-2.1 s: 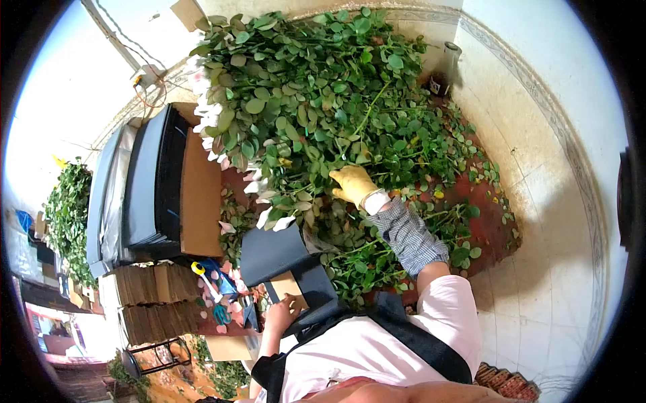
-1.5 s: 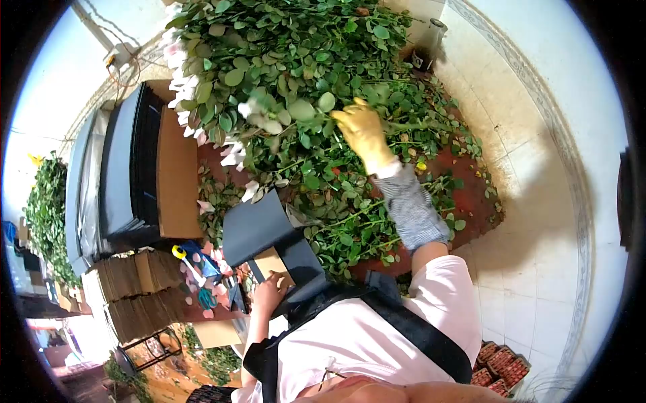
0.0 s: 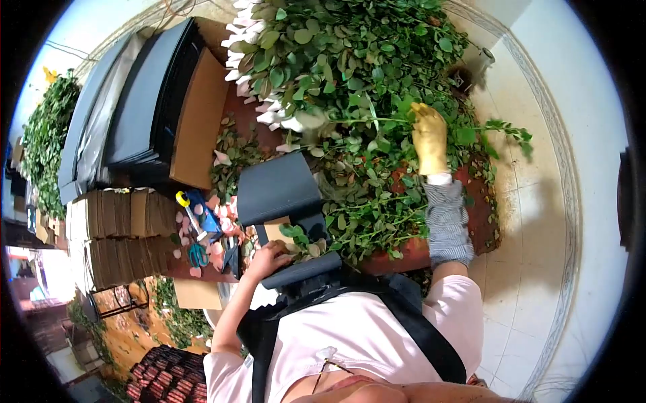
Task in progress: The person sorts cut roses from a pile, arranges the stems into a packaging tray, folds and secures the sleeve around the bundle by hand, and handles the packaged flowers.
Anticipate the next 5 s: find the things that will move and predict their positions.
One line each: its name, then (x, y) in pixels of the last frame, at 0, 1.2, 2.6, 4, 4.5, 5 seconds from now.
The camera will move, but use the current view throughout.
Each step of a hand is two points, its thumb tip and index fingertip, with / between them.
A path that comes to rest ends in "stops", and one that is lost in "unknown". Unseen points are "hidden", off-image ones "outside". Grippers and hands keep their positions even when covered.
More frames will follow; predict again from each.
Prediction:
long-stemmed pink rose: (389, 120) (356, 223) hidden hidden hidden hidden
long-stemmed pink rose: hidden (364, 144) (365, 220) (362, 229) (363, 220) (365, 215)
left hand: (290, 259)/(286, 250) (285, 251)/(283, 240) (283, 252)/(281, 239) (275, 252)/(279, 238) (284, 261)/(281, 241) (277, 259)/(281, 237)
right hand: (418, 118)/(411, 110) (357, 150)/(357, 134) (369, 217)/(363, 212) (365, 239)/(362, 234) (374, 224)/(375, 208) (372, 149)/(369, 133)

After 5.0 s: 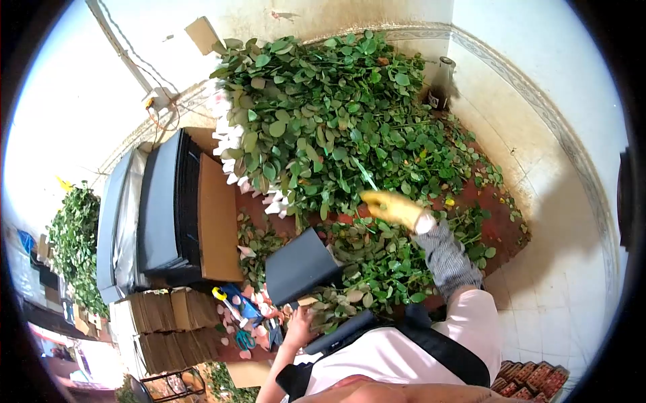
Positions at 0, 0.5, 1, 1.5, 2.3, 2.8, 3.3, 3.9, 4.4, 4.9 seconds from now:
bunch of leafy roses: (313, 71) (311, 76) (318, 72) (328, 104) (341, 177) (359, 223) (352, 200) (356, 208) stops
long-stemmed pink rose: hidden hidden hidden hidden hidden hidden hidden (345, 192) (346, 199) (336, 236)
right hand: (369, 210)/(363, 196) (304, 95)/(302, 84) (311, 70)/(309, 64) (328, 105)/(331, 101) (335, 183)/(324, 178) (348, 233)/(344, 219) (349, 197)/(344, 193) (376, 169)/(374, 163) (393, 178)/(384, 167) (400, 209)/(392, 198)

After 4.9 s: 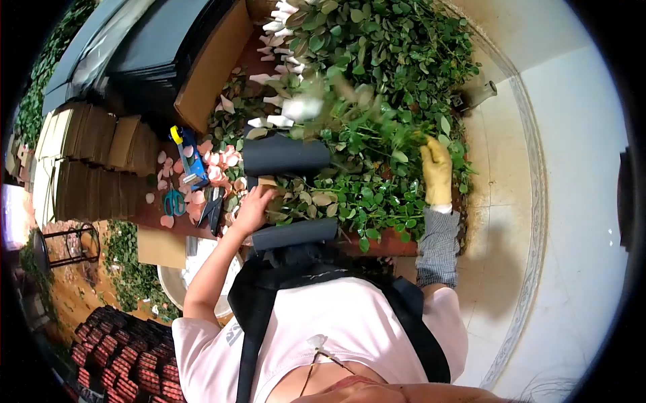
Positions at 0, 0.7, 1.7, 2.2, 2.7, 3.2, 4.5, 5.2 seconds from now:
long-stemmed pink rose: (376, 127) (350, 196) (356, 203) (356, 203) (356, 203) (356, 203) hidden hidden
long-stemmed pink rose: hidden hidden (372, 152) (357, 168) (395, 117) (350, 151) (351, 194) (344, 201)
right hand: (422, 146)/(423, 133) (360, 200)/(357, 190) (399, 171)/(391, 160) (356, 167)/(354, 167) (439, 143)/(437, 139) (420, 172)/(417, 164) (370, 213)/(384, 193) (366, 224)/(368, 213)

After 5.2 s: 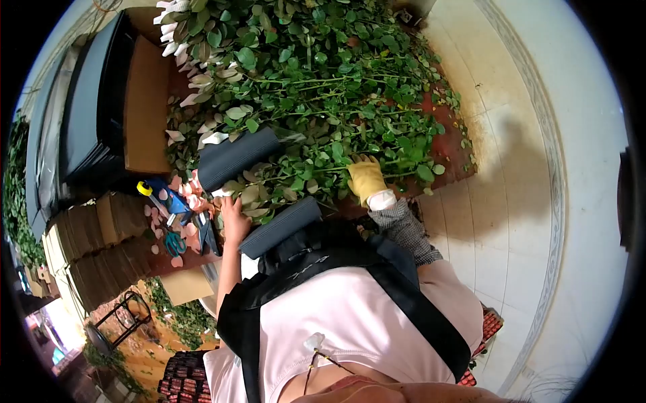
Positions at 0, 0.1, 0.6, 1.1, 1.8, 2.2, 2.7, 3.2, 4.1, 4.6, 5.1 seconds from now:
long-stemmed pink rose: (323, 169) (324, 166) (324, 166) (325, 160) (293, 162) (298, 159) (297, 153) (288, 160) stops
white mesh bud sleeve: hidden hidden hidden hidden hidden hidden hidden (232, 226) (206, 223) hidden hidden
white mesh bud sleeve: hidden hidden hidden hidden hidden hidden hidden hidden (253, 209) (252, 209) (212, 229)
left hand: (243, 215)/(241, 196) (243, 216)/(242, 197) (244, 214)/(242, 195) (243, 215)/(243, 195) (249, 214)/(243, 194) (252, 215)/(245, 202) (253, 214)/(255, 203) (229, 218)/(233, 218) (211, 229)/(214, 233) (245, 210)/(243, 216) (195, 230)/(198, 231)
right hand: (354, 183)/(352, 170) (351, 180)/(350, 155) (393, 171)/(397, 163) (391, 153)/(390, 143) (333, 141)/(326, 122) (321, 144)/(318, 139) (325, 140)/(329, 135) (241, 225)/(222, 221) (271, 210)/(273, 206) (261, 206)/(266, 200) (244, 209)/(244, 200)

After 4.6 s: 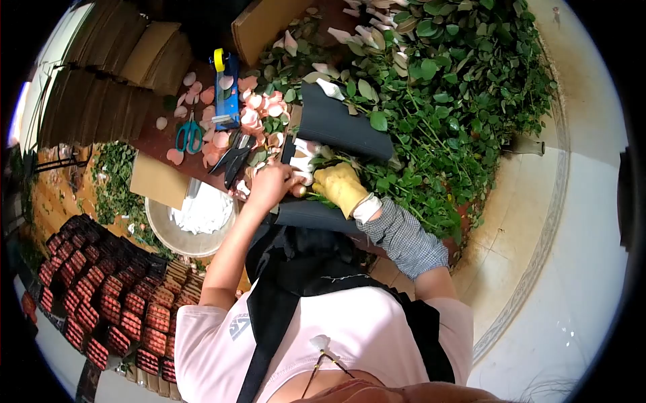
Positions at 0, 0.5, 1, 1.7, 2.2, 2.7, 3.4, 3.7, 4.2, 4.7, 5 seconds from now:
white mesh bud sleeve: (301, 178) (257, 167) hidden hidden hidden hidden hidden hidden hidden hidden hidden
white mesh bud sleeve: (302, 164) (302, 164) (285, 151) hidden hidden hidden hidden hidden hidden hidden hidden
white mesh bud sleeve: (306, 149) (306, 149) (306, 149) (278, 150) (261, 177) hidden hidden hidden hidden hidden hidden
left hand: (302, 178)/(292, 179) (245, 157)/(246, 160) (264, 150)/(266, 152) (260, 150)/(263, 150) (253, 179)/(249, 174) (207, 179)/(210, 178) (287, 174)/(289, 169) (281, 173)/(286, 167) (302, 176)/(300, 174) (315, 182)/(310, 180) (315, 182)/(308, 171)
right hand: (314, 185)/(321, 183) (315, 184)/(319, 176) (325, 171)/(328, 168) (329, 161)/(335, 158) (331, 156)/(336, 158) (331, 158)/(337, 154) (314, 183)/(321, 171) (310, 183)/(319, 172) (313, 181)/(316, 176) (318, 165)/(322, 165) (322, 160)/(321, 150)

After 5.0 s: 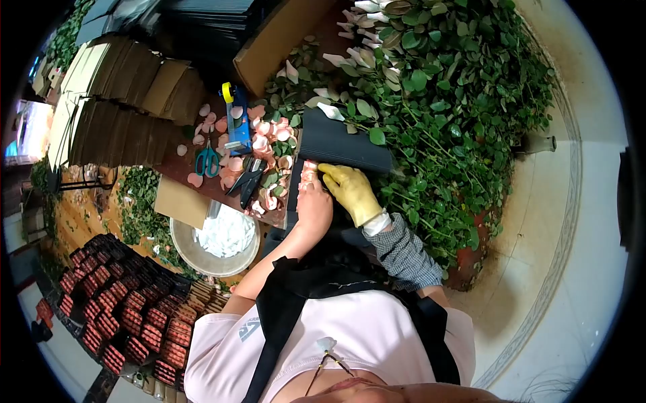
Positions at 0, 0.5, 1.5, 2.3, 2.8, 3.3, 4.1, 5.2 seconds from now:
black corrugated wrapping sheet: (334, 186) (334, 186) (329, 191) (331, 188) (334, 204) (333, 183) stops
long-stemmed pink rose: hidden hidden hidden hidden hidden hidden (404, 193) (407, 214)
small brown cardboard insert: hidden hidden (149, 96) (191, 96) (314, 183) (310, 182) (299, 173) (299, 173)
left hand: (323, 200)/(316, 190) (321, 200)/(318, 192) (192, 130)/(185, 126) (182, 115)/(180, 106) (311, 188)/(296, 187) (322, 258)/(327, 234) (328, 210)/(322, 203) (317, 181)/(319, 185)
right hand: (325, 177)/(323, 168) (345, 175)/(343, 153) (321, 207)/(316, 177) (321, 207)/(317, 176) (331, 196)/(335, 176) (313, 212)/(318, 171) (409, 209)/(415, 204) (437, 219)/(429, 212)

